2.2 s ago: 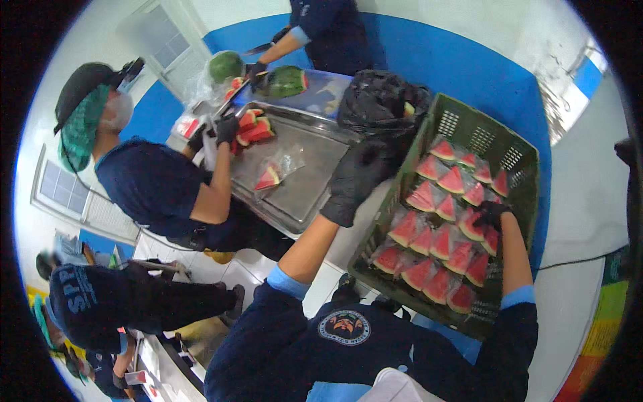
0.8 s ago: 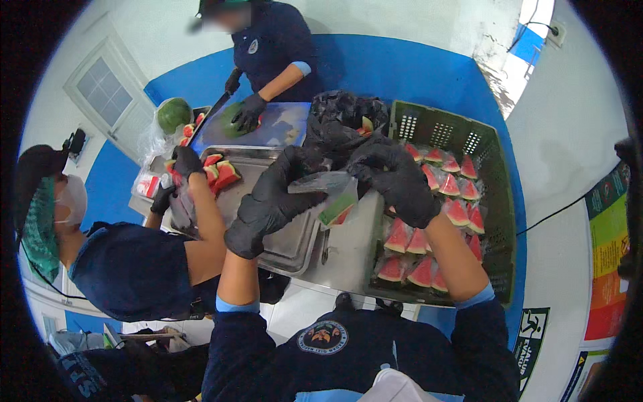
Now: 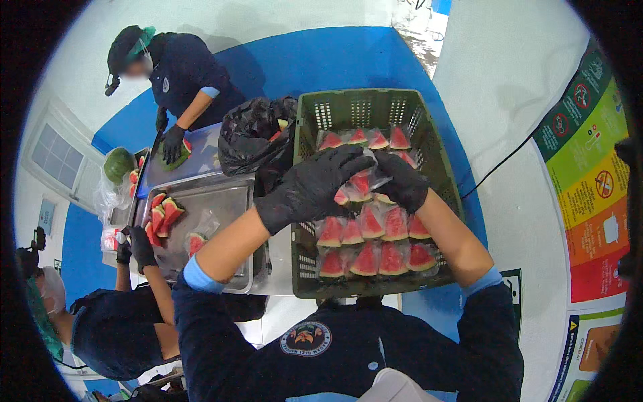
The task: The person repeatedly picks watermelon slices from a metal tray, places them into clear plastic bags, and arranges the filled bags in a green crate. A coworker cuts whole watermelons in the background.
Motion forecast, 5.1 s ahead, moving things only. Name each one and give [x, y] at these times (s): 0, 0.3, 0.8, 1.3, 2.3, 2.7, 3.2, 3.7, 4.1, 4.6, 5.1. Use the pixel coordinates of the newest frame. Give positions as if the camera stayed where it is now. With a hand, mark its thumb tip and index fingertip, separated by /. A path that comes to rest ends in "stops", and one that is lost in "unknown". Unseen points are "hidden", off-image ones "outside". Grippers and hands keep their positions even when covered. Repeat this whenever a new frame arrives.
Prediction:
bagged watermelon slice: [358, 185] [359, 159] hidden hidden hidden [366, 194] stops
bagged watermelon slice: [196, 243] [196, 243] [196, 243] [196, 243] [223, 251] [240, 242] [263, 230] [272, 212] [326, 194] [333, 200] [333, 199]
left hand: [354, 202]/[365, 159] [363, 161]/[356, 149] [367, 193]/[365, 188] [235, 214]/[225, 206] [180, 229]/[181, 215] [197, 231]/[189, 221] [221, 218]/[221, 200] [257, 174]/[259, 159] [325, 201]/[335, 168] [337, 191]/[331, 188] [327, 170]/[322, 162]
right hand: [370, 156]/[357, 156] [390, 151]/[379, 154] [371, 200]/[356, 171] [361, 174]/[350, 155] [212, 243]/[209, 222] [243, 218]/[243, 206] [273, 202]/[266, 193] [284, 199]/[280, 183] [340, 169]/[325, 164] [352, 169]/[347, 159] [334, 209]/[327, 181]

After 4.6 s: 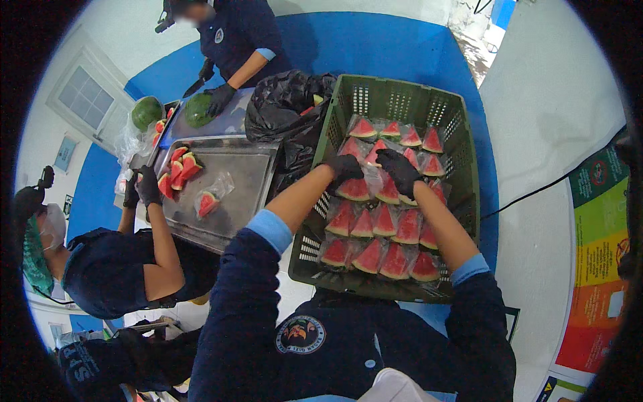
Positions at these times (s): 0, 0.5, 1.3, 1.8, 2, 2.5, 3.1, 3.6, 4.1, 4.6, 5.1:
bagged watermelon slice: [207, 203] [207, 203] [215, 189] [224, 189] [224, 188] [313, 218] [382, 139] [433, 169] hidden hidden hidden
left hand: [359, 178]/[353, 174] [353, 156]/[350, 146] [199, 180]/[200, 181] [202, 165]/[206, 153] [225, 174]/[224, 152] [298, 212]/[313, 175] [391, 123]/[385, 114] [436, 160]/[435, 161] [441, 158]/[432, 159] [250, 191]/[248, 185] [210, 191]/[215, 187]
right hand: [378, 160]/[376, 149] [351, 197]/[350, 166] [340, 143]/[343, 126] [222, 168]/[232, 145] [226, 170]/[236, 132] [330, 195]/[323, 173] [450, 149]/[438, 136] [455, 163]/[454, 149] [434, 146]/[437, 145] [403, 160]/[413, 142] [237, 176]/[235, 153]

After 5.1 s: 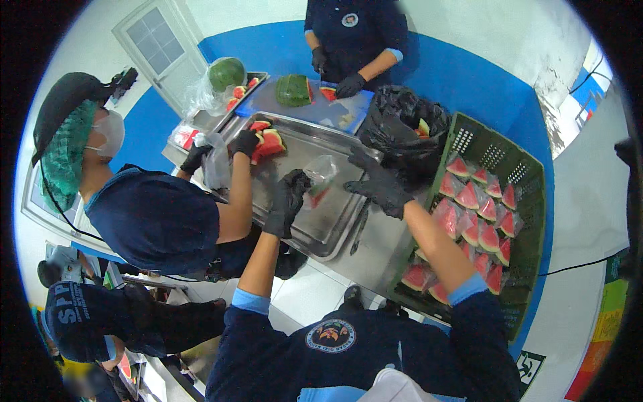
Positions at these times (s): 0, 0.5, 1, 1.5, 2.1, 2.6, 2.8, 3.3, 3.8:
bagged watermelon slice: [318, 188] [307, 202] [321, 190] [347, 192] [391, 206] [487, 187] [503, 178] hidden hidden
left hand: [304, 179]/[309, 176] [299, 187]/[301, 181] [309, 206]/[312, 195] [341, 212]/[322, 202] [392, 174]/[393, 161] [477, 189]/[492, 168] [500, 178]/[494, 169] [488, 215]/[483, 207] [391, 172]/[386, 164]
right hand: [353, 177]/[354, 152] [323, 186]/[328, 171] [337, 175]/[329, 162] [370, 170]/[358, 152] [403, 204]/[393, 192] [489, 202]/[488, 176] [524, 185]/[512, 181] [484, 224]/[489, 202] [493, 208]/[500, 185]

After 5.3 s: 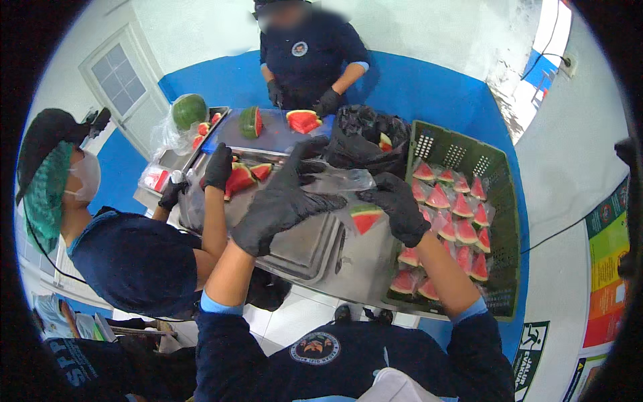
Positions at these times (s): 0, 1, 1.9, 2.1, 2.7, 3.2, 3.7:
bagged watermelon slice: [364, 214] [460, 165] hidden hidden hidden hidden [462, 205]
left hand: [337, 194]/[325, 156] [451, 170]/[443, 155] [447, 204]/[436, 179] [444, 156]/[433, 139] [336, 225]/[333, 198] [367, 275]/[369, 262] [296, 203]/[302, 199]
right hand: [364, 196]/[363, 186] [483, 177]/[463, 179] [442, 203]/[446, 190] [450, 170]/[451, 152] [351, 248]/[342, 236] [423, 211]/[398, 182] [368, 233]/[371, 209]

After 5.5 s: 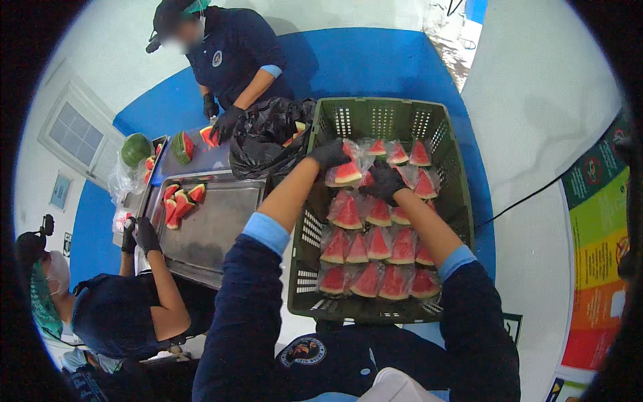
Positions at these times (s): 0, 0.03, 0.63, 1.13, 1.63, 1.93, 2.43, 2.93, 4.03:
bagged watermelon slice: hidden hidden hidden hidden hidden [190, 250] [218, 241] hidden [291, 223]
left hand: [351, 158]/[349, 146] [351, 163]/[350, 152] [348, 176]/[343, 173] [351, 171]/[344, 164] [218, 200]/[224, 175] [216, 234]/[235, 206] [253, 237]/[245, 230] [206, 225]/[207, 223] [220, 171]/[223, 164]
right hand: [363, 186]/[369, 166] [361, 191]/[366, 168] [354, 189]/[355, 164] [342, 186]/[339, 165] [267, 251]/[265, 239] [260, 293]/[256, 281] [305, 249]/[304, 246] [237, 223]/[229, 201] [293, 234]/[289, 227]

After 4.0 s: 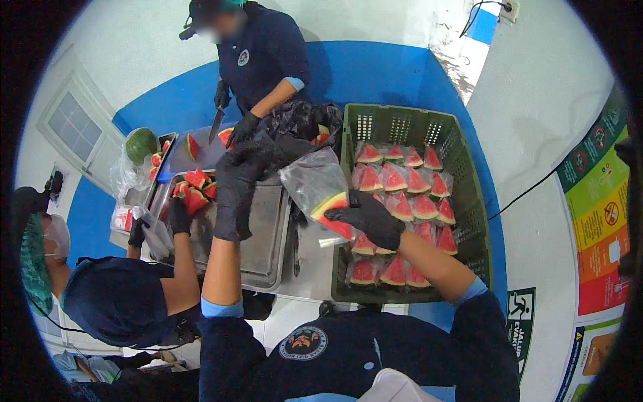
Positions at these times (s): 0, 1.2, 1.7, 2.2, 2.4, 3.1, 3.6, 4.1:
bagged watermelon slice: [330, 206] [387, 223] [428, 149] [427, 166] [430, 165] stops
left hand: [266, 152]/[266, 147] [382, 227]/[408, 202] [431, 141]/[427, 137] [430, 166]/[425, 161] [433, 157]/[424, 151] [310, 220]/[292, 198] [281, 258]/[268, 247] [280, 258]/[271, 248]
right hand: [333, 215]/[326, 211] [385, 220]/[379, 207] [477, 162]/[467, 151] [457, 175]/[457, 162] [460, 178]/[460, 162] [476, 159]/[469, 151] [492, 162]/[480, 155] [483, 163]/[478, 157]

